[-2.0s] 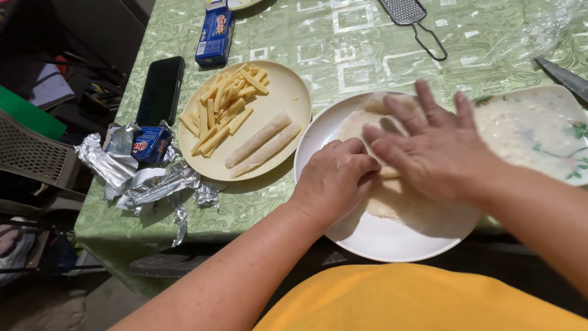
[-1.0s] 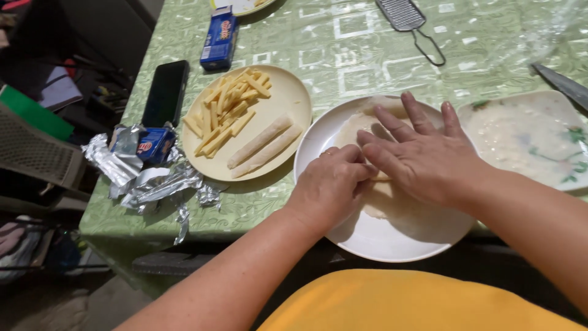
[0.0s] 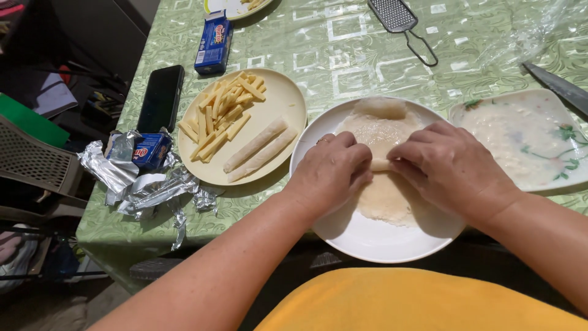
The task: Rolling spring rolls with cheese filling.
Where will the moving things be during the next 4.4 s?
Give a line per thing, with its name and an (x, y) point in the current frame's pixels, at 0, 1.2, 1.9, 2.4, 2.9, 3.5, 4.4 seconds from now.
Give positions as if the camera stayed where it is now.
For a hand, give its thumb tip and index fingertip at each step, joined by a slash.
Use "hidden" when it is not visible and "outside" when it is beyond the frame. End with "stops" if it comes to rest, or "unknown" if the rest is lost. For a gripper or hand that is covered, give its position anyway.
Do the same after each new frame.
cheese spring roll: (380, 165) (378, 147) (376, 153) (357, 130) (375, 101) (406, 131) (271, 135)
left hand: (368, 172)/(363, 164) (367, 152)/(367, 145) (364, 160)/(364, 150) (335, 97)/(349, 106) (336, 82)/(381, 81) (411, 147)/(403, 118) (269, 147)/(264, 136)
right hand: (395, 171)/(397, 160) (390, 155)/(392, 141) (376, 171)/(378, 149) (371, 145)/(368, 140) (402, 67)/(370, 95) (453, 45)/(431, 65) (419, 115)/(410, 103)

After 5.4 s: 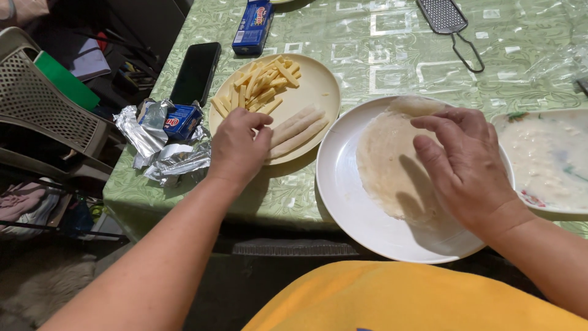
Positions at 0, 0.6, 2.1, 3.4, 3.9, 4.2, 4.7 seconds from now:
cheese stick: hidden (242, 116) (398, 151) (426, 155) (426, 180) (421, 173) (425, 174)
large white plate: (413, 179) (413, 179) (413, 179) (413, 160) (423, 169) (425, 166) (428, 166)
left hand: (269, 128)/(272, 123) (250, 116)/(251, 110) (397, 154)/(395, 130) (322, 170)/(322, 115) (325, 187)/(327, 183) (348, 213)/(339, 208) (420, 235)/(407, 220)
right hand: (419, 144)/(417, 125) (400, 166)/(406, 146) (414, 149)/(402, 153) (427, 168)/(422, 148) (420, 192)/(427, 179) (422, 184)/(421, 168) (421, 184)/(425, 169)

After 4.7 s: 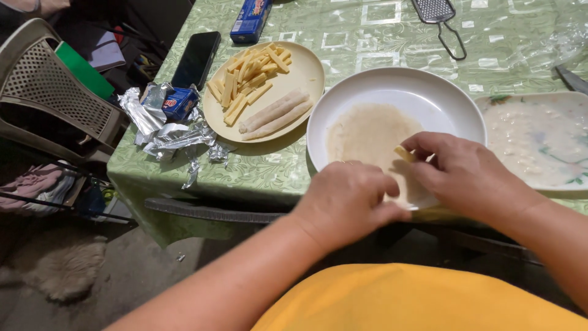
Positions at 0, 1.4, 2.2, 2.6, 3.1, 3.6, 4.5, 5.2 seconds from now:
spring roll wrapper: (372, 147) (372, 162) stops
cheese stick: (404, 154) (371, 154) (377, 159) (372, 165) (371, 167) stops
large white plate: (396, 139) (385, 145) stops
left hand: (393, 211)/(382, 196) (359, 164)/(358, 158) (356, 163)/(355, 161) (346, 174)/(346, 170) stops
right hand: (399, 164)/(406, 151) (373, 152)/(375, 145) (495, 156)/(521, 123) (499, 160)/(523, 119) (512, 163)/(523, 135) (515, 177)/(513, 151) (492, 181)/(503, 129) (410, 132)/(407, 108)

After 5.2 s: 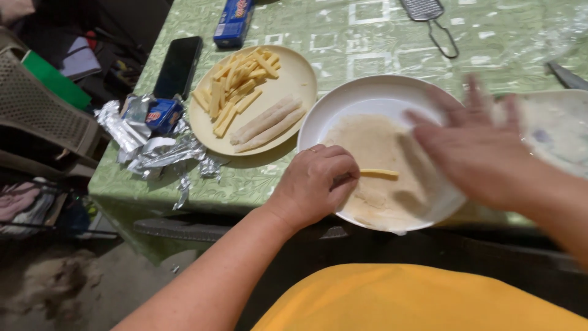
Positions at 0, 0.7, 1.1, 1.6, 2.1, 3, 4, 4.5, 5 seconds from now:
spring roll wrapper: (377, 167) (377, 167) (377, 167) (377, 167) (377, 167) (377, 167) (374, 164) (380, 154) (384, 151)
cheese stick: (375, 173) (363, 171) (374, 171) (381, 170) (378, 171) (377, 171) (389, 167) hidden hidden
left hand: (352, 181)/(350, 177) (353, 182)/(350, 176) (353, 180)/(349, 178) (356, 178)/(354, 175) (355, 180)/(354, 178) (354, 181)/(351, 177) (354, 156)/(352, 153) (363, 168)/(357, 151) (355, 149)/(354, 129)
right hand: (418, 136)/(410, 110) (356, 151)/(353, 122) (491, 152)/(498, 128) (499, 167)/(506, 129) (519, 191)/(503, 139) (511, 127)/(506, 109) (393, 195)/(408, 165) (400, 140)/(403, 123) (411, 143)/(403, 128)

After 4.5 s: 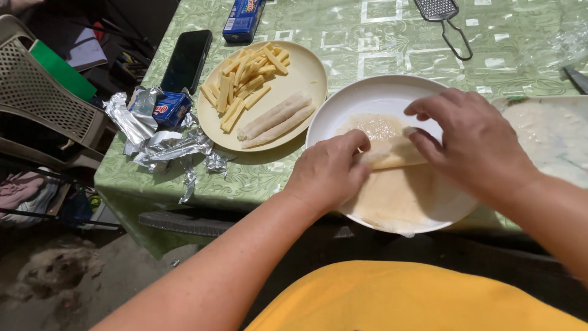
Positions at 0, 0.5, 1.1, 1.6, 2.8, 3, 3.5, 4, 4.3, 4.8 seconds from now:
spring roll wrapper: (388, 154) (394, 150) (386, 156) (383, 161) (379, 141) (377, 136) (378, 117) (380, 107) (392, 105) (407, 76)
left hand: (370, 168)/(364, 151) (362, 148)/(361, 128) (371, 167)/(370, 163) (372, 170)/(363, 162) (364, 143)/(363, 142) (365, 141)/(362, 136) (371, 132)/(363, 130) (370, 126)/(368, 121) (380, 111)/(372, 101) (346, 48)/(382, 59)
right hand: (407, 141)/(411, 123) (421, 144)/(413, 128) (393, 172)/(390, 158) (395, 165)/(396, 154) (391, 149)/(396, 138) (390, 146)/(396, 137) (387, 135)/(393, 125) (388, 130)/(391, 118) (387, 127)/(389, 110) (396, 97)/(374, 107)

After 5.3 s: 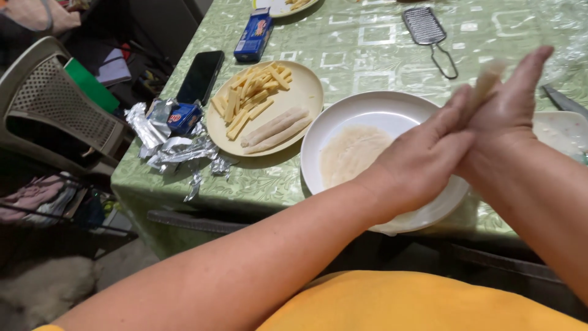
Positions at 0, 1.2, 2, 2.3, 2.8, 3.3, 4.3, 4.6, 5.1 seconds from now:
spring roll wrapper: (480, 95) (256, 96) (260, 112) stops
spring roll wrapper: (358, 161) (358, 161) (358, 161) (359, 167) (363, 166) (364, 170) (362, 161) (375, 156) (391, 162)
left hand: (469, 123)/(463, 83) (263, 113)/(266, 101) (272, 109)/(276, 104) (339, 129)/(344, 116) (360, 133)/(360, 125) (351, 127)/(357, 121) (376, 108)/(378, 103) (389, 152)/(393, 142) (393, 174)/(400, 153)
right hand: (551, 52)/(482, 77) (463, 70)/(439, 85) (394, 146)/(403, 139) (397, 147)/(404, 146) (402, 138)/(405, 125) (398, 148)/(402, 128) (388, 131)/(386, 127) (394, 116)/(389, 115) (402, 117)/(395, 120)

